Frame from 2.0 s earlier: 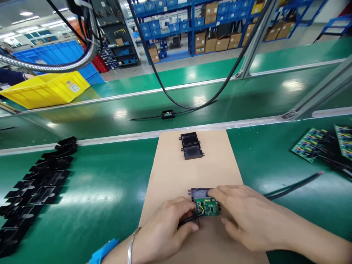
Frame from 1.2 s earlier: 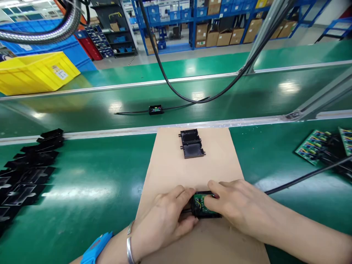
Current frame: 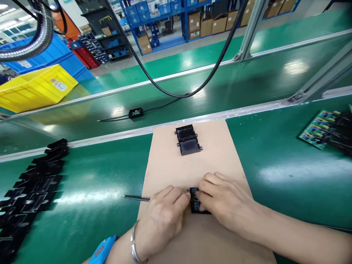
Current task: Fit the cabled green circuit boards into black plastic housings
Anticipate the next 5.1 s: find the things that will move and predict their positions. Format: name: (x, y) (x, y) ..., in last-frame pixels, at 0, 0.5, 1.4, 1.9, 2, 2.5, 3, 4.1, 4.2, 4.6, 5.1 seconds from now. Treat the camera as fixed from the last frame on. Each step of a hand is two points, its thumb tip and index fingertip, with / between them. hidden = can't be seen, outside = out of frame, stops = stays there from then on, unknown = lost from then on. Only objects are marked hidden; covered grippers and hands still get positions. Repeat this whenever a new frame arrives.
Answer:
cabled green circuit board: (197, 200) (194, 198) (207, 201) (215, 194) (211, 192) (194, 191) (192, 190) (201, 189) (202, 190) (202, 206) (200, 216)
black plastic housing: (198, 202) (194, 201) (203, 202) (212, 198) (210, 197) (201, 196) (199, 195) (203, 194) (205, 195) (202, 205) (201, 214)
left hand: (183, 202)/(190, 207) (183, 213)/(190, 201) (190, 206)/(197, 200) (199, 214)/(215, 205) (199, 214)/(214, 205) (204, 218)/(212, 208) (205, 218)/(213, 206) (202, 218)/(215, 200) (199, 218)/(215, 200) (181, 205)/(185, 202) (183, 207)/(188, 208)
right hand: (202, 198)/(206, 206) (203, 209)/(199, 207) (202, 202)/(205, 201) (238, 200)/(236, 205) (237, 199)/(232, 205) (235, 202)/(230, 210) (224, 198)/(235, 210) (229, 203)/(221, 207) (230, 203)/(220, 206) (205, 196)/(209, 198) (206, 213)/(203, 192)

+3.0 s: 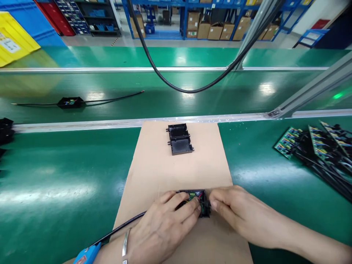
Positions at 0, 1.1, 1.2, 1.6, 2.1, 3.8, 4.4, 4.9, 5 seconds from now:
cabled green circuit board: (196, 201) (205, 200) (207, 201) (211, 223) (208, 235) hidden hidden hidden hidden
black plastic housing: (197, 203) (207, 204) (209, 205) (211, 223) (209, 236) hidden hidden hidden hidden
cabled green circuit board: hidden hidden hidden hidden hidden hidden hidden (231, 169) (250, 202)
cabled green circuit board: hidden hidden hidden hidden hidden hidden hidden (221, 189) (237, 219)
panel of cabled green circuit boards: hidden hidden hidden hidden hidden outside hidden (225, 217) (246, 253)
left hand: (192, 223)/(201, 210) (191, 225)/(205, 204) (187, 224)/(204, 205) (169, 210)/(174, 206) (170, 212)/(176, 213) unknown
right hand: (213, 202)/(224, 215) (217, 207)/(207, 210) (218, 207)/(207, 209) (195, 200)/(199, 203) (193, 217)/(193, 196) unknown

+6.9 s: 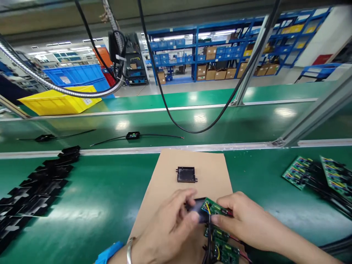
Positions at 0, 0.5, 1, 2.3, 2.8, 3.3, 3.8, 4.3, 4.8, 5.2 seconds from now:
black plastic housing: (198, 210) (200, 218) (194, 212) (196, 206) (197, 204) (197, 205) (196, 204) (195, 200) (198, 205) (198, 204)
cabled green circuit board: (215, 208) (198, 210) (193, 206) (196, 210) (194, 206) (196, 208) (194, 207) (196, 203) (197, 209) (196, 208)
left hand: (200, 225)/(200, 200) (198, 219)/(190, 235) (193, 221)/(187, 215) (189, 225)/(195, 200) (187, 205)/(184, 220) (185, 204)/(184, 213) (185, 205)/(186, 209) (180, 209)/(186, 216) (190, 217)/(194, 212) (192, 215)/(192, 214)
right hand: (214, 218)/(229, 227) (212, 199)/(214, 206) (205, 207)/(205, 208) (201, 211)/(200, 211) (201, 207)/(201, 215) (200, 210)/(198, 211) (202, 213)/(198, 212) (200, 212)/(201, 216) (200, 209)/(200, 208) (198, 204)/(199, 205)

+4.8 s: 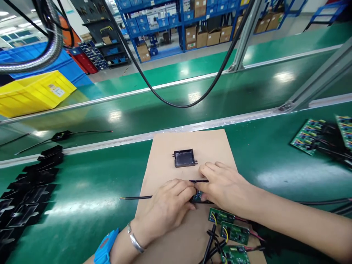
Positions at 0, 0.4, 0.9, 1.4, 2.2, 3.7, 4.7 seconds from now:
black plastic housing: (199, 192) (198, 191) (206, 187) (205, 188) (204, 188) (200, 190) (203, 186)
cabled green circuit board: (199, 194) (197, 193) (207, 187) (205, 187) (203, 184) (200, 190) (202, 185)
left hand: (191, 204)/(195, 198) (194, 201)/(193, 200) (197, 207)/(205, 194) (189, 201)/(205, 197) (200, 208)/(210, 196) (195, 204)/(194, 178) (196, 212)/(215, 195)
right hand: (201, 193)/(202, 191) (199, 188)/(200, 188) (227, 189)/(222, 181) (225, 186)/(220, 195) (224, 191)/(221, 195) (200, 181)/(198, 180) (225, 187)/(219, 185)

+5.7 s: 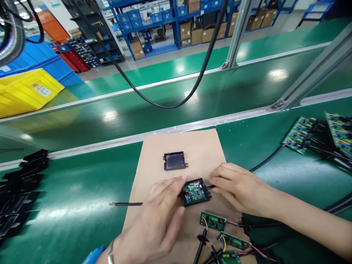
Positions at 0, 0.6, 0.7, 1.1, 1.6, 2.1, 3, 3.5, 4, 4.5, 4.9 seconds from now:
black plastic housing: (195, 192) (183, 195) (183, 195) (180, 194) (194, 196) (192, 194) (173, 139) (118, 123) stops
black plastic housing: (174, 161) (174, 161) (174, 161) (174, 161) (174, 161) (174, 161) (174, 161) (174, 161) (193, 206) (190, 210) (188, 213)
cabled green circuit board: (195, 192) (182, 195) (183, 195) (180, 194) (194, 196) (191, 195) (173, 139) (118, 122) stops
cabled green circuit board: (213, 222) (213, 222) (213, 222) (213, 222) (213, 222) (213, 222) (213, 222) (213, 222) (206, 222) (189, 198) (192, 192)
left hand: (179, 212)/(188, 182) (173, 215)/(185, 203) (172, 206)/(180, 197) (176, 198)/(182, 198) (177, 199)/(180, 197) (180, 206)/(183, 189) (167, 148)/(163, 130) (161, 137)/(159, 125) (197, 228)/(197, 198) (203, 212)/(200, 213) (179, 223)/(178, 223)
right hand: (218, 188)/(209, 186) (218, 192)/(212, 198) (211, 194)/(204, 199) (185, 210)/(188, 209) (199, 190)/(194, 191) (192, 188)/(193, 191) (216, 143)/(213, 132) (226, 202)/(224, 196) (224, 222)/(223, 233) (192, 212)/(183, 199) (199, 187)/(195, 190)

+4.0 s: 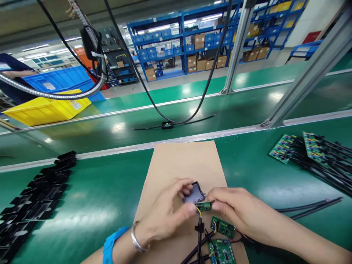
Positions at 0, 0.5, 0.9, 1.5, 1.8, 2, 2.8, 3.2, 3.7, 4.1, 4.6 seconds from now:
cabled green circuit board: (203, 207) (191, 190) (193, 186) (192, 197) (191, 197) (190, 197) (187, 196) (188, 197) (188, 196) (194, 194) (193, 194)
left hand: (196, 205)/(197, 186) (201, 194)/(199, 198) (183, 203)/(182, 206) (177, 201)/(181, 201) (178, 200)/(182, 201) (177, 198)/(182, 197) (182, 192)/(180, 206) (174, 198)/(178, 203) (176, 194)/(179, 196) (189, 209)/(198, 198) (189, 206)/(196, 200)
right hand: (216, 202)/(214, 210) (193, 198)/(186, 189) (199, 180)/(196, 184) (197, 191)/(198, 195) (196, 195)/(195, 198) (195, 194)/(197, 197) (191, 197)/(190, 199) (191, 198)/(187, 199) (195, 195)/(190, 201) (205, 204)/(197, 186) (204, 203)/(193, 183)

